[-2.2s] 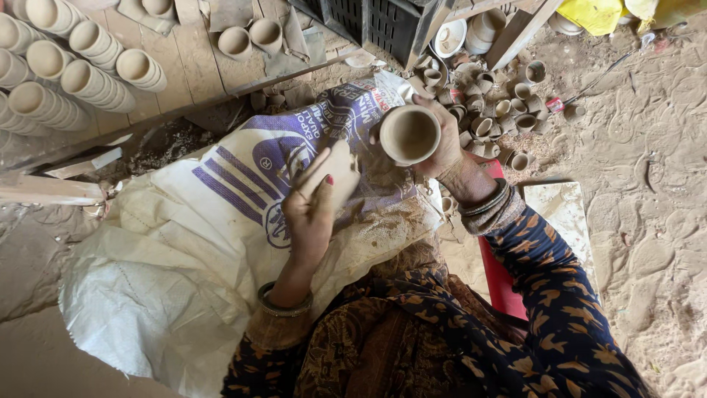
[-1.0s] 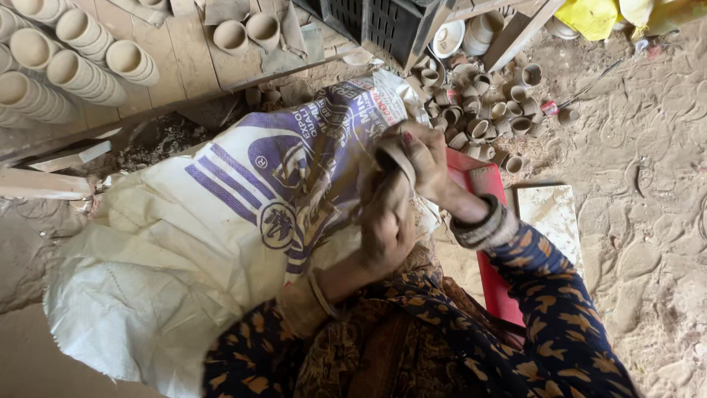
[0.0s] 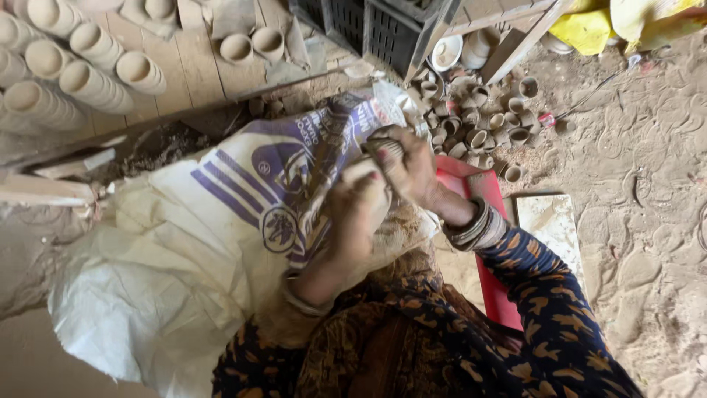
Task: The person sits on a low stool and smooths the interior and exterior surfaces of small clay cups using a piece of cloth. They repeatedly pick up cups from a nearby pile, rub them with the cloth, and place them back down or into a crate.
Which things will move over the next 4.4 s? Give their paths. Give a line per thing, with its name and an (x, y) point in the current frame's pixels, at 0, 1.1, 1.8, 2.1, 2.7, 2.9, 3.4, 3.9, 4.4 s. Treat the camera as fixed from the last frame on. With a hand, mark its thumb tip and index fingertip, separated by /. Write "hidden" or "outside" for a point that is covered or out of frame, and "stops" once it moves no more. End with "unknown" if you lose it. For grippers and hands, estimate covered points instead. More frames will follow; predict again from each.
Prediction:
small ribbed clay cup: (386, 153) (380, 165) (414, 153) (421, 152) (397, 156) (396, 158) (399, 159) (396, 161) (418, 163)
beige piece of sanding cloth: (369, 188) (375, 184) (333, 170) (326, 177) (364, 162) (372, 166) (373, 168) (378, 171) (333, 180)
left hand: (383, 183)/(390, 180) (388, 189)/(388, 174) (333, 180)/(338, 155) (317, 180)/(318, 153) (412, 185)/(405, 155) (409, 191)/(400, 160) (411, 192)/(407, 168) (407, 194)/(404, 170) (327, 198)/(334, 170)
right hand: (386, 146)/(379, 140) (385, 144)/(368, 141) (415, 182)/(412, 126) (425, 116)/(396, 149) (410, 132)/(381, 137) (413, 133)/(380, 147) (420, 134)/(385, 145) (418, 137)/(379, 145) (416, 132)/(385, 155)

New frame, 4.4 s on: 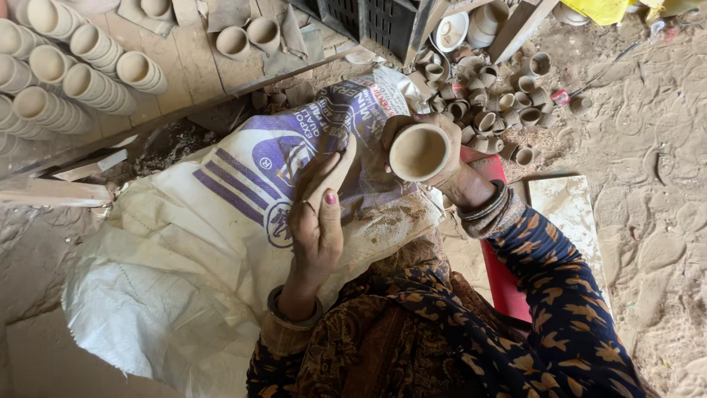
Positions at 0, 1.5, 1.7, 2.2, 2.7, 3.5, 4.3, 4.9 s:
small ribbed clay cup: (420, 153) (399, 144) (395, 150) (385, 165) (373, 182) hidden hidden hidden
beige piece of sanding cloth: (333, 175) hidden hidden hidden (356, 165) hidden (380, 182) (378, 175)
left hand: (328, 193)/(333, 164) (399, 188)/(398, 159) (412, 213)/(411, 182) (394, 175)/(387, 160) (348, 138)/(360, 129) (414, 189)/(421, 165) (391, 175)/(391, 138) (393, 165)/(403, 142)
right hand: (417, 120)/(387, 146) (398, 128)/(375, 137) (379, 179)/(369, 168) (384, 172)/(371, 180) (381, 177)/(376, 169) (387, 168)/(375, 168) (388, 170)/(382, 181) (391, 164)/(381, 162)

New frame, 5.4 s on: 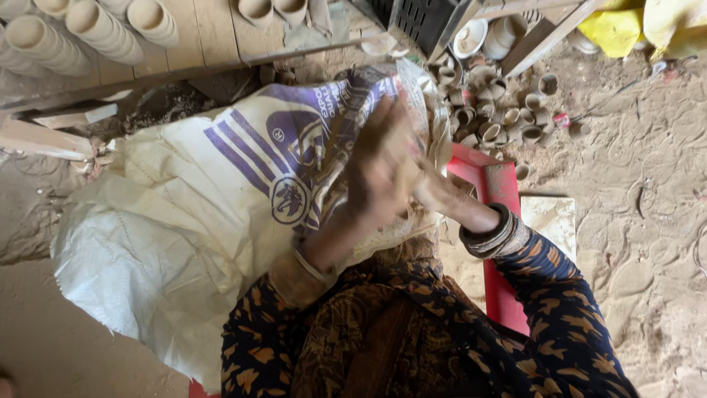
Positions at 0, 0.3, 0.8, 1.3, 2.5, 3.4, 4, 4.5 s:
small ribbed clay cup: hidden (392, 175) (431, 154) (431, 131) (407, 143) (380, 142) (381, 154) (387, 155)
beige piece of sanding cloth: (400, 160) (377, 155) (355, 163) (361, 161) (369, 146) (355, 149) (356, 142) (362, 148)
left hand: (418, 146)/(407, 98) (386, 131)/(398, 112) (324, 130)/(340, 109) (331, 136)/(334, 103) (366, 158)/(364, 123) (364, 148)/(354, 116) (365, 138)/(361, 102) (373, 141)/(352, 99)
right hand: (404, 163)/(389, 155) (394, 177)/(382, 169) (441, 140)/(420, 127) (440, 109)/(406, 118) (422, 121)/(392, 121) (370, 171)/(362, 156) (382, 174)/(371, 169) (390, 172)/(377, 168)

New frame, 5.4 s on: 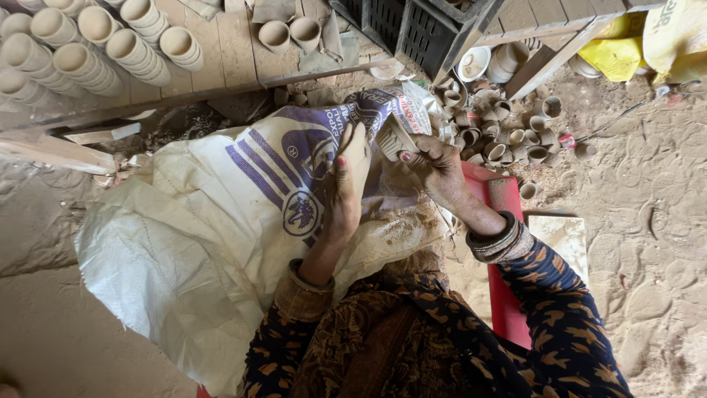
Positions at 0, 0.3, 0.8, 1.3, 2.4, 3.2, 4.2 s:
small ribbed clay cup: (395, 139) (397, 142) (398, 140) (410, 164) (402, 160) stops
beige piece of sanding cloth: (356, 158) (365, 165) (363, 167) (397, 170) (387, 167) (384, 158) (380, 159)
left hand: (345, 168)/(348, 129) (348, 170)/(362, 131) (347, 173)/(360, 135) (397, 171)/(388, 137) (392, 168)/(379, 136) (390, 161)/(383, 133) (400, 169)/(382, 136)
right hand: (406, 159)/(402, 149) (406, 159)/(401, 148) (405, 155)/(400, 143) (406, 174)/(399, 160) (402, 179)/(395, 168) (404, 179)/(393, 171) (402, 180)/(399, 177)

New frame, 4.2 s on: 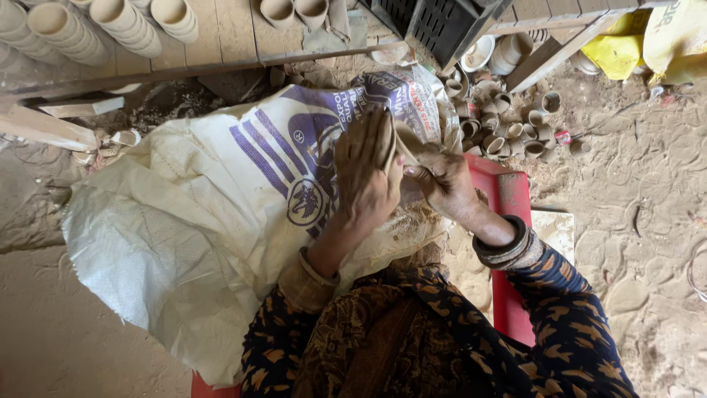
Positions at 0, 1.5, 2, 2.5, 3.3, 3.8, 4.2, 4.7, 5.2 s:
small ribbed clay cup: (408, 148) (396, 154) (406, 160) (410, 150) (424, 138) (393, 155) (406, 140) (421, 138) (419, 141)
beige piece of sanding cloth: (389, 147) (371, 134) (386, 141) (356, 148) (414, 146) (367, 142) (373, 140) (389, 145) (402, 148)
left hand: (409, 159)/(394, 122) (363, 146)/(378, 138) (393, 147)/(387, 104) (331, 139)/(358, 103) (410, 151)/(400, 104) (365, 115)/(369, 90) (363, 133)/(377, 99) (406, 157)/(405, 125) (407, 153)/(402, 125)
right hand: (407, 169)/(405, 167) (413, 179)/(400, 164) (411, 183)/(403, 176) (421, 176)/(419, 161) (423, 158)/(410, 152) (403, 178)/(390, 172) (418, 165)/(413, 149) (419, 165)/(413, 157) (422, 157)/(416, 151)

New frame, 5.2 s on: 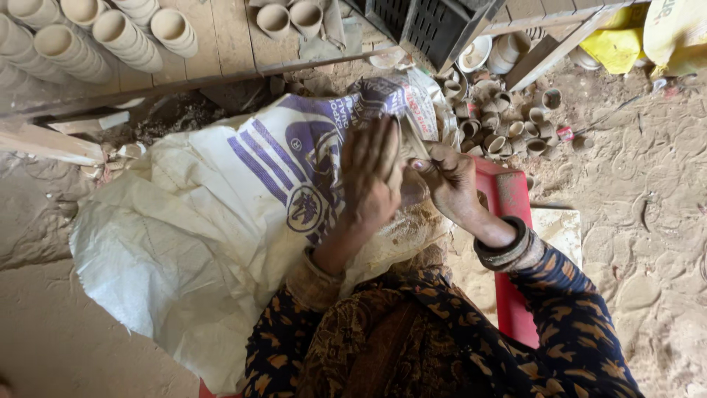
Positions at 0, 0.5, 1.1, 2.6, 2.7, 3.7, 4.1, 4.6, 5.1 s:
small ribbed clay cup: (412, 144) (418, 130) (416, 147) (406, 155) (411, 152) (401, 158) (410, 148) (408, 159) (394, 163)
beige piece of sanding cloth: (395, 151) (397, 158) (399, 165) (388, 170) (399, 177) (375, 175) (374, 171) (387, 166) (365, 162)
left hand: (401, 156)/(394, 128) (407, 151)/(405, 126) (400, 160)/(399, 128) (394, 171)/(381, 142) (402, 171)/(396, 147) (368, 158)/(381, 142) (373, 169)/(357, 136) (391, 164)/(371, 123) (376, 168)/(358, 126)
right hand: (416, 159)/(410, 153) (429, 148)/(416, 144) (420, 165)/(413, 157) (411, 179)/(404, 161) (413, 176)/(406, 155) (407, 186)/(401, 167) (418, 175)/(412, 159) (410, 182)/(396, 173) (402, 182)/(395, 172)

